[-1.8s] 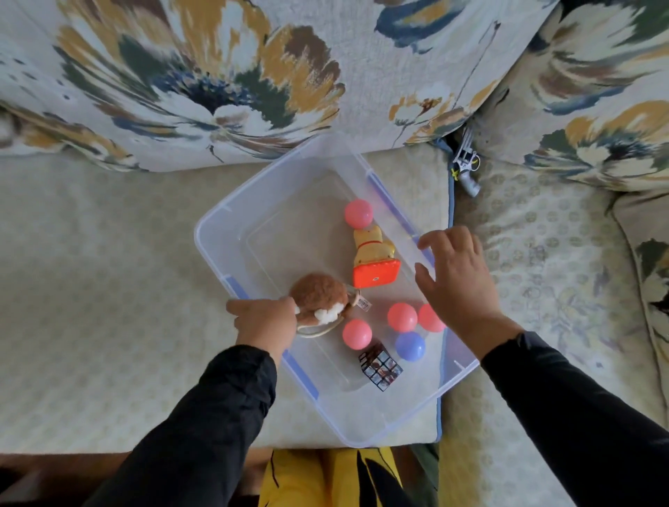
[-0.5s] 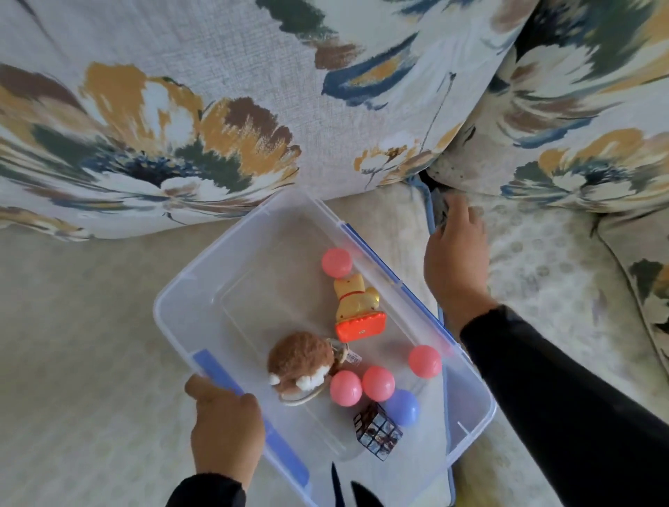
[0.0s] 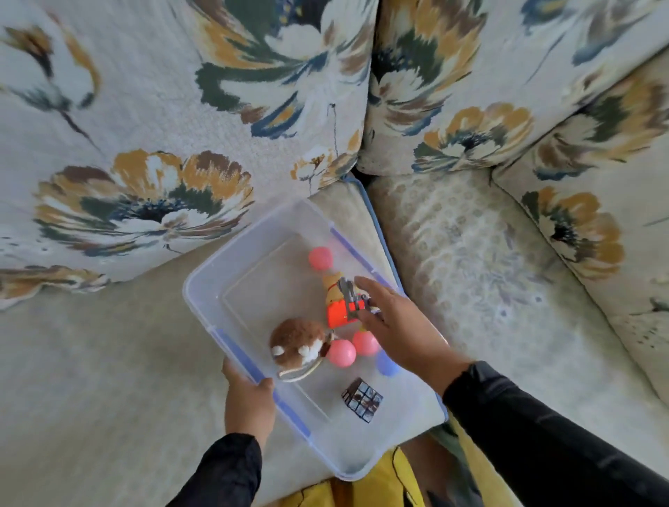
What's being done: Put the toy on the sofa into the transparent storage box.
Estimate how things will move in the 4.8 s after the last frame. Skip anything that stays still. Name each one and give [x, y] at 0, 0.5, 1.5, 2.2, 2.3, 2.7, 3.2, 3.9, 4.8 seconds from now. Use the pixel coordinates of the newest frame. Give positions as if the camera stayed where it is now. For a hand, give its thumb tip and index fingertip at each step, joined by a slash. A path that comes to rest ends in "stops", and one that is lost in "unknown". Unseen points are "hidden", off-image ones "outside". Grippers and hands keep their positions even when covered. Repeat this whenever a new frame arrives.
transparent storage box: [317, 335] [401, 373] outside outside outside outside outside outside outside
silver toy revolver: [355, 299] [430, 391] outside outside outside outside outside outside outside
left hand: [267, 383]/[230, 355] [308, 364]/[292, 304] [520, 431]/[533, 361] outside outside outside outside outside outside
right hand: [363, 310]/[350, 281] [447, 431]/[438, 404] outside outside outside outside outside outside outside

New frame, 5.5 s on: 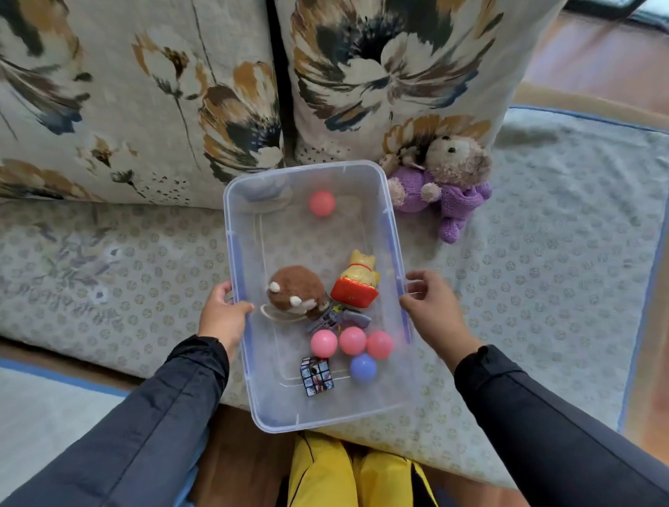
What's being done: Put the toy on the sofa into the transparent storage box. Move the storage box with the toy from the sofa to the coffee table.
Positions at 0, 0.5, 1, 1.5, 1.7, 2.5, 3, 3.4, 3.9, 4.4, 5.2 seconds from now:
transparent storage box: [322, 296] [319, 300] [321, 299] [321, 296] [323, 296] [319, 295] [321, 305] [352, 292] [428, 358] outside outside
teddy bear in purple outfit: [441, 186] [438, 178] [441, 188] [434, 233] [397, 259] [322, 296] [321, 306] [339, 287] [398, 325] [464, 440] outside
left hand: [250, 304]/[233, 282] [243, 302]/[228, 287] [244, 302]/[233, 286] [250, 311]/[229, 291] [253, 318]/[230, 294] [249, 330]/[243, 304] [240, 347]/[234, 317] [227, 346]/[236, 309] [259, 346]/[287, 319] [367, 372]/[391, 372] outside
right hand: [403, 299]/[405, 279] [417, 222]/[411, 200] [444, 215]/[435, 203] [456, 213]/[455, 212] [389, 282]/[390, 285] [376, 275]/[387, 242] [413, 333]/[414, 336] [467, 305]/[483, 327] [592, 429]/[581, 434] outside outside

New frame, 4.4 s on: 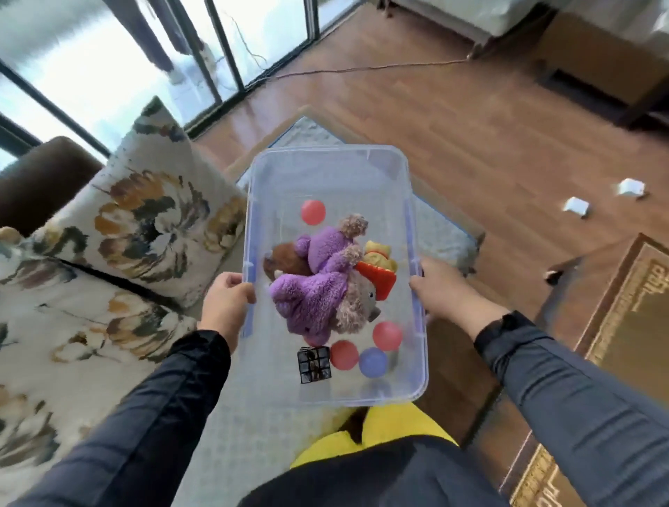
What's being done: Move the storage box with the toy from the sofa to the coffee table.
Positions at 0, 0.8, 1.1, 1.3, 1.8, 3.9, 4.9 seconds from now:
transparent storage box: [332, 277] [652, 433] outside outside outside outside hidden
teddy bear in purple outfit: [326, 282] [640, 421] outside outside outside outside hidden
left hand: [249, 298]/[250, 289] [544, 339]/[560, 342] outside outside outside outside unknown
right hand: [416, 280]/[414, 286] outside outside outside outside unknown

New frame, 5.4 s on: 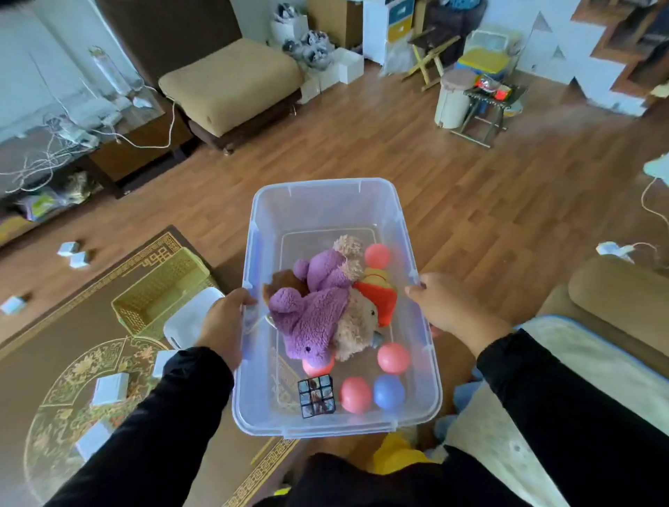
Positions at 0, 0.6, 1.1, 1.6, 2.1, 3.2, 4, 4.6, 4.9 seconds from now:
transparent storage box: [333, 307] [342, 249] [315, 187] [277, 177] [219, 183] [138, 158] [83, 196] [95, 231] [108, 247]
teddy bear in purple outfit: [324, 303] [332, 247] [306, 186] [269, 180] [210, 187] [136, 165] [90, 201] [105, 233] [118, 248]
left hand: [255, 301]/[253, 302] [274, 249]/[273, 250] [248, 178]/[247, 184] [224, 187]/[225, 190] [182, 202]/[184, 209] [134, 174]/[130, 184] [80, 208]/[84, 219] [105, 231]/[100, 234] [118, 248]/[115, 249]
right hand: [408, 285]/[418, 292] [404, 206]/[412, 210] [370, 153]/[381, 150] [308, 129]/[318, 131] [229, 131]/[241, 126] [123, 122]/[132, 111] [78, 161]/[83, 153] [83, 203]/[90, 201] [96, 220]/[101, 218]

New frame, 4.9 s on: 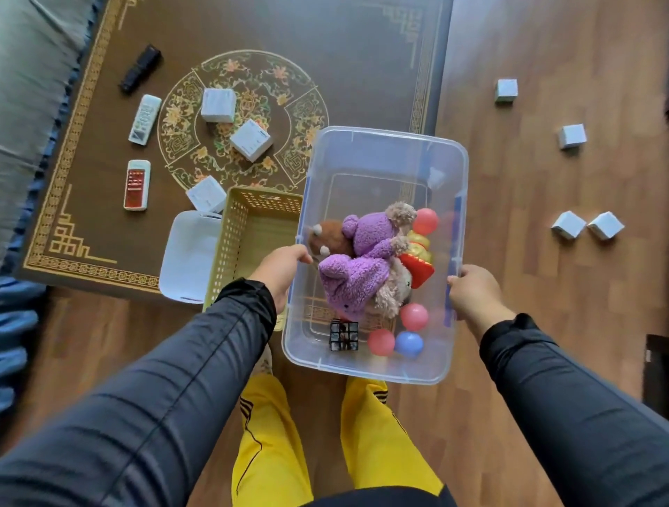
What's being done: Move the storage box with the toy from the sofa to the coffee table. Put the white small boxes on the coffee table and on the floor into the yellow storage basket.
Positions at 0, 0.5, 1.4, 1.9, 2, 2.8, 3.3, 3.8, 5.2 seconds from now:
transparent storage box: [378, 254] [370, 258] [371, 251] [374, 259] [375, 259] [380, 260] [400, 260] stops
yellow perforated basket: [256, 249] [256, 249] [256, 249] [256, 249] [256, 249] [256, 249] [250, 256] [253, 258] [65, 258]
left hand: [310, 261]/[313, 257] [304, 258]/[303, 250] [316, 264]/[301, 249] [317, 272]/[306, 259] [315, 273]/[306, 261] [288, 258]/[286, 236] [208, 273]/[199, 256] [205, 266]/[215, 265] [1, 256]/[24, 244]
right hand: [453, 279]/[451, 288] [433, 282]/[428, 286] [434, 288]/[426, 287] [437, 290]/[431, 289] [437, 290]/[431, 289] [385, 262]/[402, 250] [275, 270]/[278, 255] [253, 269]/[278, 248] [73, 241]/[80, 240]

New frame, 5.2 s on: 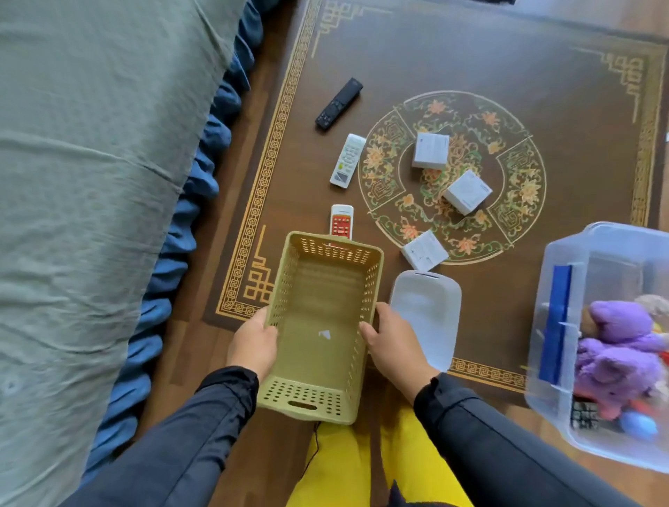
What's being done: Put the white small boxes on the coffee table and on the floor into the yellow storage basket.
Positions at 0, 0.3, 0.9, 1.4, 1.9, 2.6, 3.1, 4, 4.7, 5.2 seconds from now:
yellow perforated basket: [322, 326] [335, 328] [356, 296] [358, 280] [364, 271] [374, 263] [383, 254] [402, 239] [395, 248] [402, 231]
small white box: [424, 252] [424, 252] [422, 247] [420, 252] [431, 220] [372, 252] [382, 243] [397, 232] [390, 232] [395, 216]
small white box: [467, 192] [467, 192] [467, 192] [467, 192] [467, 192] [467, 192] [461, 189] [467, 201] [407, 233] [411, 222]
red and white remote: [341, 224] [341, 224] [341, 224] [341, 224] [354, 181] [357, 175] [363, 164] [370, 155] [366, 159] [371, 151]
white remote: [348, 160] [348, 160] [348, 160] [348, 160] [348, 160] [353, 129] [353, 120] [354, 118] [351, 121] [350, 123]
left hand: [266, 324]/[270, 305] [285, 328]/[299, 315] [309, 295]/[314, 281] [316, 275]/[317, 267] [323, 257]/[321, 262] [331, 250]/[338, 258] [344, 239]/[346, 251] [360, 225]/[363, 235] [355, 222]/[356, 230] [363, 199]/[363, 208]
right hand: [362, 319]/[362, 315] [378, 313]/[375, 310] [423, 244]/[424, 238] [417, 256]/[423, 236] [419, 226]/[451, 190] [432, 200]/[439, 187] [449, 207]/[449, 175] [455, 212]/[478, 171] [423, 204]/[427, 191] [427, 150]/[437, 123]

